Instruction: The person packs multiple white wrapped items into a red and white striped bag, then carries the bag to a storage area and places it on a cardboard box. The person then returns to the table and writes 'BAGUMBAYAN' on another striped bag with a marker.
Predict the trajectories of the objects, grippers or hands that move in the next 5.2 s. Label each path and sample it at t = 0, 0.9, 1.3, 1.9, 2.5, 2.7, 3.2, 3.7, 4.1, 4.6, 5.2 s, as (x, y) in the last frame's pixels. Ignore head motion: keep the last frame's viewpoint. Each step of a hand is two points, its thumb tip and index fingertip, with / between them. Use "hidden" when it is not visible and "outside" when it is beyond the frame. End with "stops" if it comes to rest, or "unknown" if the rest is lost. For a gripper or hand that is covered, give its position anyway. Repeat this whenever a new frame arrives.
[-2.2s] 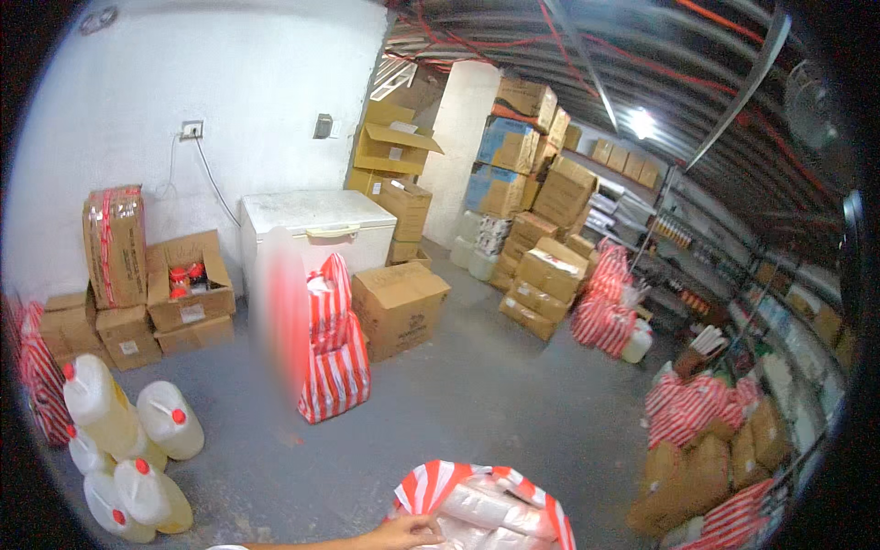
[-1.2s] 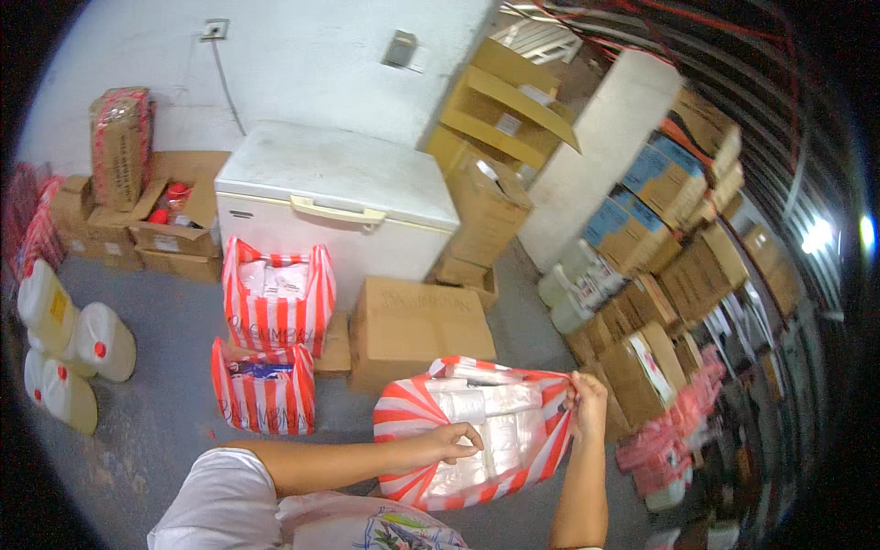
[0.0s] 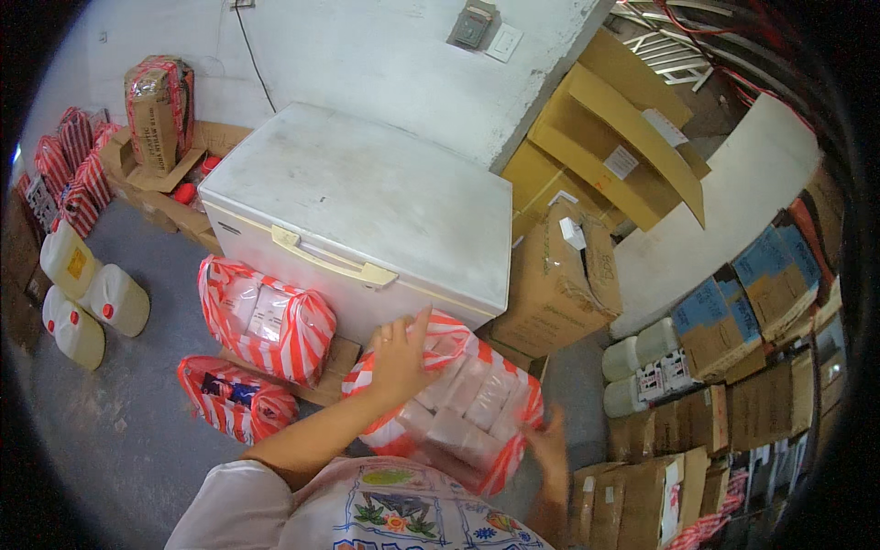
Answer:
striped bag filled with white wrapped items: (447, 401) (466, 385) (445, 380) (434, 380) hidden hidden hidden hidden hidden hidden hidden
left hand: (438, 364)/(433, 315) (456, 329)/(446, 292) (359, 388)/(341, 349) unknown
right hand: (521, 420)/(554, 392) (577, 341)/(575, 329) (580, 343)/(576, 331) (402, 545)/(409, 537) (166, 469)/(169, 459) (86, 475)/(86, 468) unknown

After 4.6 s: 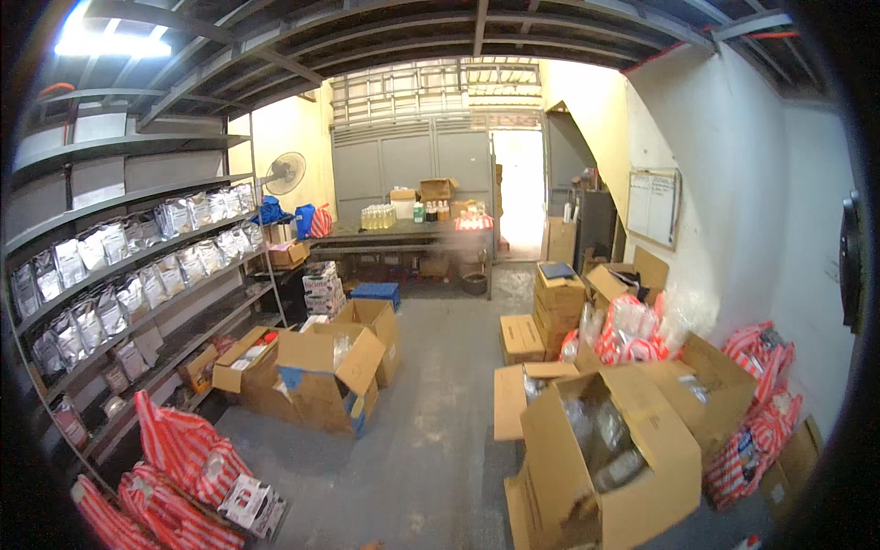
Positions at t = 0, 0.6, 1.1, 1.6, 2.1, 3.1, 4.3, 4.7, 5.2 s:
clipboard with forms and pen: hidden hidden (468, 217) (468, 217) (468, 217) (469, 212) (449, 205) stops
left hand: outside/(383, 542) (373, 425)/(368, 430) (414, 299)/(412, 300) (417, 286)/(414, 291) (439, 254)/(438, 257) (459, 217)/(458, 217) stops
right hand: outside/(515, 549) (447, 337)/(447, 338) (430, 230)/(427, 229) (447, 219)/(444, 219) (482, 246)/(484, 248) (477, 214)/(479, 215) (494, 220)/(495, 222) (492, 220)/(493, 221) (487, 219)/(489, 219)

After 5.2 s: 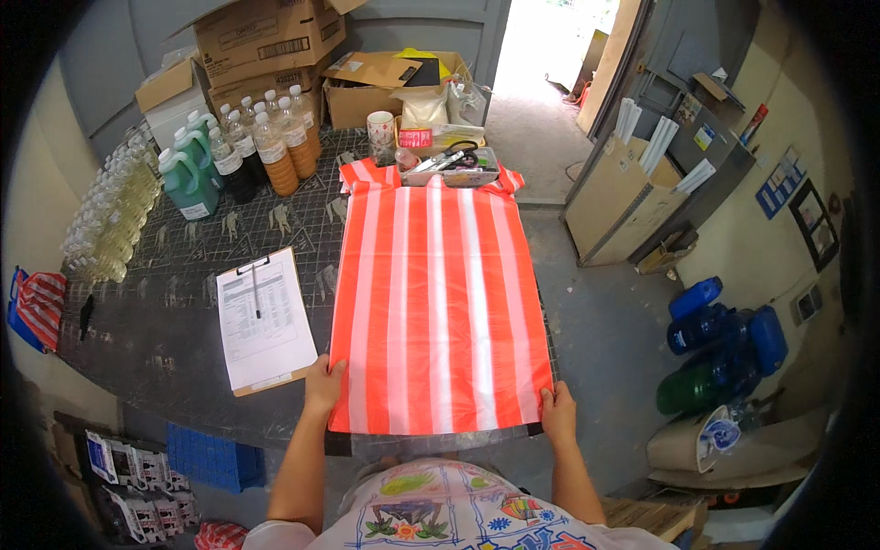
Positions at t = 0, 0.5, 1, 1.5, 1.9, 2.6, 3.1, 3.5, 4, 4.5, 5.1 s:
flat red and white striped bag: (437, 305) (447, 305) (444, 309) (440, 306) (431, 312) (427, 312) (438, 312) (439, 320) (444, 344) (453, 339) (445, 336)
black marker: hidden hidden hidden hidden hidden (456, 161) (467, 166) (518, 303) (543, 333) (510, 362) (570, 336)
left hand: (344, 360)/(336, 368) (363, 387)/(342, 362) (371, 414)/(357, 384) (370, 422)/(359, 391) (369, 420)/(359, 390) (368, 425)/(358, 393) (368, 424)/(357, 392) (366, 427)/(353, 391) (358, 441)/(353, 409) (409, 320)/(390, 286) (353, 274)/(332, 276)
right hand: (547, 389)/(553, 394) (567, 355)/(579, 361) (500, 197)/(498, 192) (481, 182)/(484, 172) (489, 188)/(485, 175) (465, 167)/(462, 164) (468, 173)/(470, 167) (533, 296)/(541, 299) (556, 341)/(550, 334) (528, 359)/(521, 353) (550, 340)/(563, 332)

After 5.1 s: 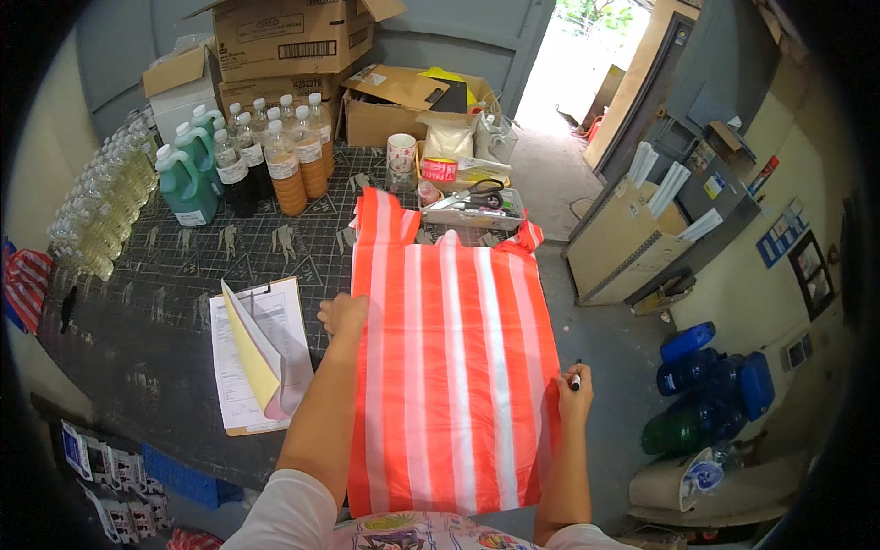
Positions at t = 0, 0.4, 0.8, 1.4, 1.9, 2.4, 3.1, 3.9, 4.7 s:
flat red and white striped bag: (451, 368) (453, 368) (455, 355) (458, 349) stops
black marker: (576, 378) (570, 381) (569, 357) (475, 358) (467, 370) (531, 303) (414, 276) (400, 265) (402, 310)
left hand: (364, 300)/(341, 298) (367, 290)/(348, 286) (376, 264)/(364, 257) (415, 363)/(395, 323) (443, 398)/(434, 371) (394, 451)/(369, 416) (390, 478)/(369, 440) stops
right hand: (557, 380)/(571, 374) (556, 384)/(569, 375) (562, 358)/(571, 351) (477, 349)/(471, 345) (442, 372)/(452, 378) (534, 293)/(526, 289) (394, 277)/(397, 277) (381, 272)/(391, 274) (381, 322)/(392, 321)

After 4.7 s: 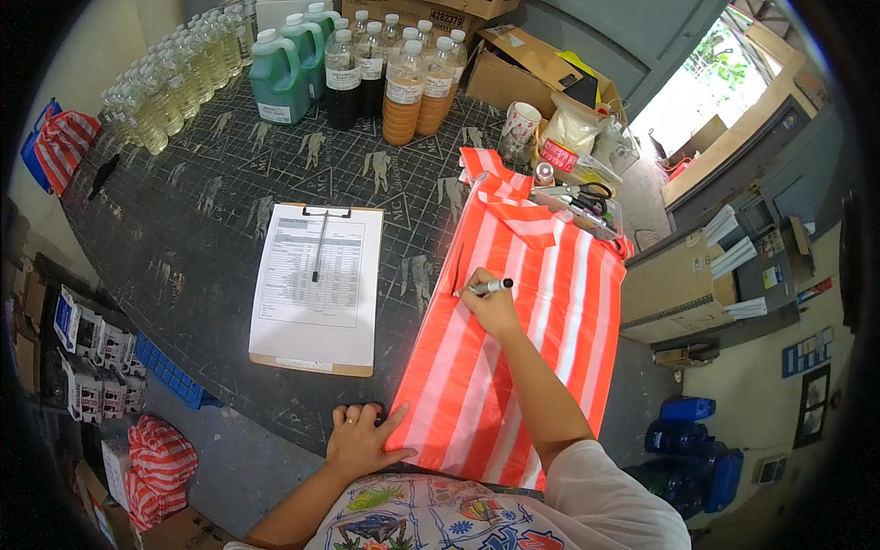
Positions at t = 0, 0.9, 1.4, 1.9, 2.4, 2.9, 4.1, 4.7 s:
black marker: (487, 287) (502, 249) (510, 244) (508, 279) (534, 264) (529, 251) (529, 249) (527, 313)
right hand: (461, 291)/(473, 294) (478, 246)/(485, 251) (490, 243)/(498, 248) (483, 280)/(492, 285) (508, 256)/(515, 261) (508, 248)/(515, 254) (507, 248)/(514, 253) (499, 313)/(507, 317)

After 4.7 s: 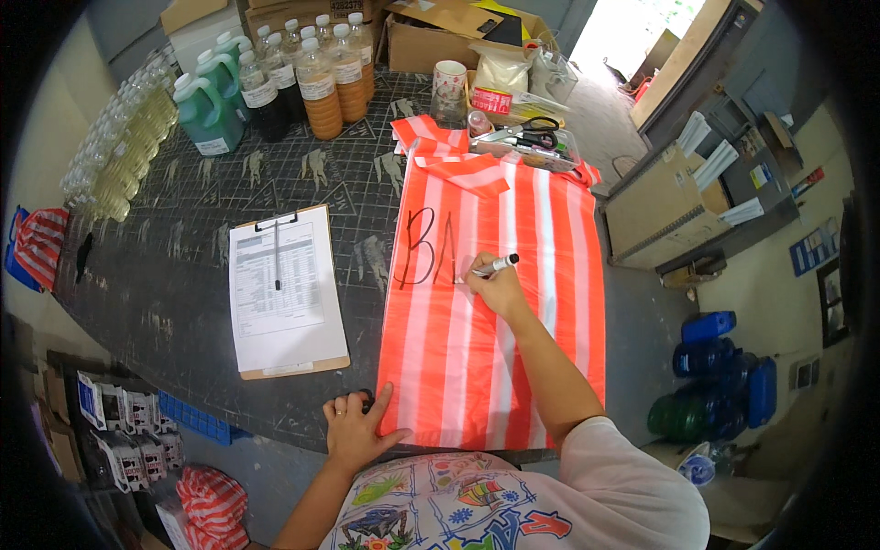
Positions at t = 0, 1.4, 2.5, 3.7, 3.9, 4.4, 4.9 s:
black marker: (494, 267) (498, 241) (519, 251) (521, 259) (525, 225) (529, 257) (537, 216)
left hand: (409, 435)/(387, 388) (406, 435)/(385, 389) (403, 432)/(382, 387) (403, 437)/(370, 404) stops
right hand: (464, 274)/(474, 276) (471, 247)/(482, 251) (491, 254)/(500, 258) (497, 269)/(508, 271) (503, 231)/(511, 234) (503, 262)/(514, 266) (515, 219)/(523, 224)

